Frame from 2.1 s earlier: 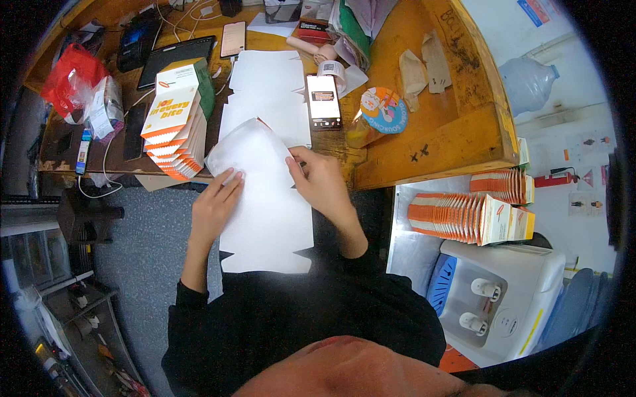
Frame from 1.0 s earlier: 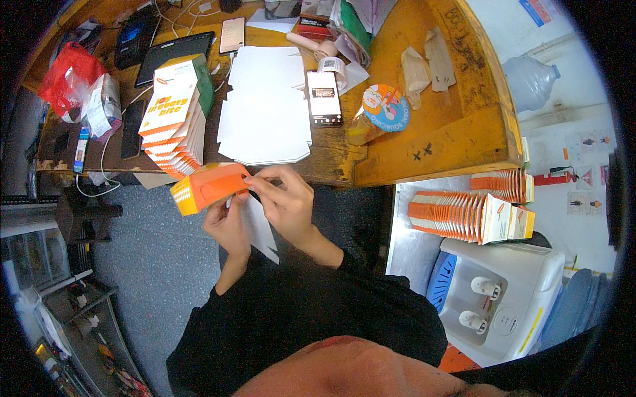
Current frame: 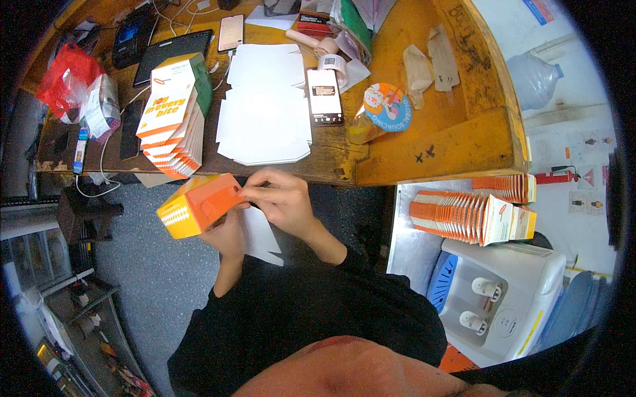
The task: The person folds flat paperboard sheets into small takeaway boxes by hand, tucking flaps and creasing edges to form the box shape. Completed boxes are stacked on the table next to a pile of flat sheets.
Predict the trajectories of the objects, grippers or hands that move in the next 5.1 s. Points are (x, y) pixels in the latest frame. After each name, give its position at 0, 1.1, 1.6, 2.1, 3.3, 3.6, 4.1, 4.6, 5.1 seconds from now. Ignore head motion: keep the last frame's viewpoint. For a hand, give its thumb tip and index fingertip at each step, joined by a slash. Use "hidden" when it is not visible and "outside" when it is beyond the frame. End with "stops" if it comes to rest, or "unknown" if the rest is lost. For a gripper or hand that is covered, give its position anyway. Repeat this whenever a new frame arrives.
printed paperboard takeaway box: (219, 206) (210, 175) (242, 133) (217, 160) (206, 157) (202, 177) (240, 180) (248, 206) (242, 203)
left hand: (235, 198)/(217, 188) (229, 195)/(207, 180) (272, 191)/(271, 179) (266, 177)/(267, 173) (265, 198)/(253, 183) (231, 209)/(212, 197) (229, 202)/(226, 172) (238, 195)/(230, 196) (240, 205)/(244, 200)
right hand: (254, 194)/(239, 190) (265, 178)/(268, 177) (287, 167)/(283, 156) (290, 176)/(289, 167) (275, 191)/(268, 183) (273, 188)/(273, 177) (278, 192)/(265, 184) (268, 195)/(264, 188) (260, 199)/(258, 192)

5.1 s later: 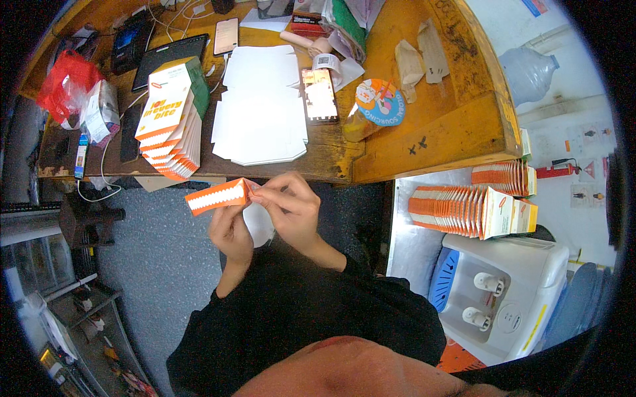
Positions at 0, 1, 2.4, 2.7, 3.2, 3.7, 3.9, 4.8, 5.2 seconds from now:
printed paperboard takeaway box: (238, 201) (230, 208) (235, 190) (246, 194) (274, 204) (260, 222) (273, 204) (201, 145) (167, 50)
left hand: (238, 204)/(241, 199) (241, 204)/(234, 196) (217, 197)/(209, 180) (248, 197)/(249, 188) (215, 198)/(215, 173) (237, 175)/(245, 171) (249, 189)/(256, 179) (197, 163)/(190, 140) (153, 81)/(145, 65)
right hand: (256, 197)/(254, 190) (260, 204)/(254, 198) (260, 156)/(264, 128) (250, 205)/(246, 166) (277, 179)/(282, 161) (272, 184)/(268, 188) (284, 183)/(282, 182) (248, 157)/(243, 117) (184, 56)/(198, 11)

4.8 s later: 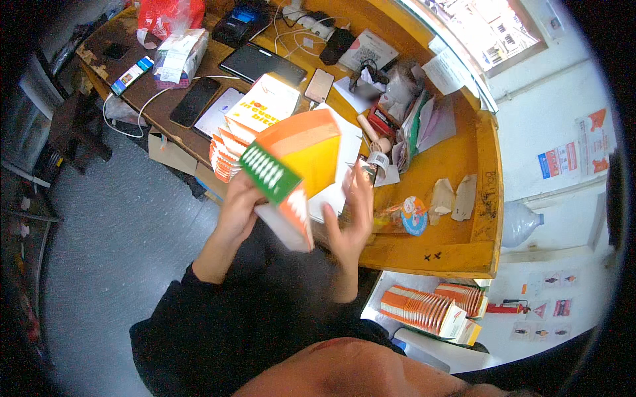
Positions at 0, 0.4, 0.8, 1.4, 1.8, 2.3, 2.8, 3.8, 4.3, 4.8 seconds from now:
printed paperboard takeaway box: (293, 174) (289, 67) (263, 86) (257, 105) (271, 114) (322, 133) stops
printed paperboard box sheet: (343, 159) (343, 159) (343, 159) (343, 159) (343, 159) (343, 159) (316, 165) (316, 173) (267, 181) (296, 186)
left hand: (273, 184)/(274, 160) (268, 82)/(269, 61) (237, 72)/(246, 84) (266, 143)/(241, 121) (266, 151)/(240, 123) (261, 144)/(240, 123) (260, 138)/(241, 129) (236, 182)/(230, 169) (171, 188)/(180, 178) (215, 203)/(209, 197)
right hand: (321, 207)/(339, 177) (303, 85)/(333, 57) (279, 100)/(292, 68) (264, 133)/(278, 94) (265, 144)/(299, 114) (338, 182)/(363, 181) (277, 206)/(291, 186) (352, 189)/(377, 187) (338, 183)/(353, 178) (288, 227)/(303, 204)

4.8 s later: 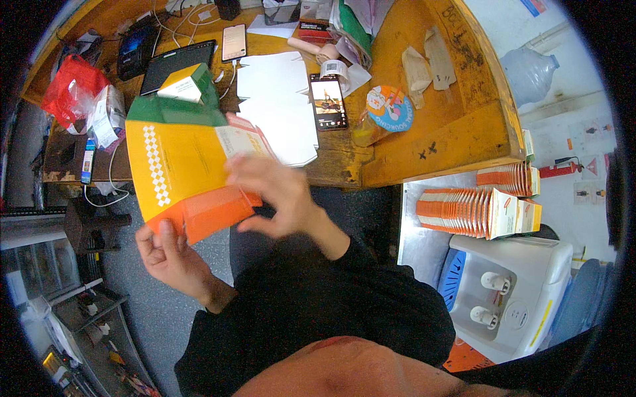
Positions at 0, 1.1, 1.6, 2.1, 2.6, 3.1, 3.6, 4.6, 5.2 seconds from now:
printed paperboard box sheet: (204, 169) (208, 183) (196, 197) (191, 209) (176, 233) (151, 218) (216, 229) (279, 174) (236, 158)
left hand: (160, 226)/(157, 223) (191, 224)/(187, 236) (203, 236)/(201, 240) (211, 241)/(204, 248) (196, 241)/(170, 233) (156, 265)/(154, 249) (167, 304)/(153, 287) (305, 258)/(319, 243) (316, 213)/(313, 196)
right hand: (246, 200)/(242, 172) (244, 218)/(230, 211) (235, 238)/(222, 230) (244, 241)/(229, 242) (240, 257)/(225, 248) (242, 258)/(219, 251) (313, 125)/(325, 111) (357, 191)/(355, 190) (324, 191)/(322, 171)

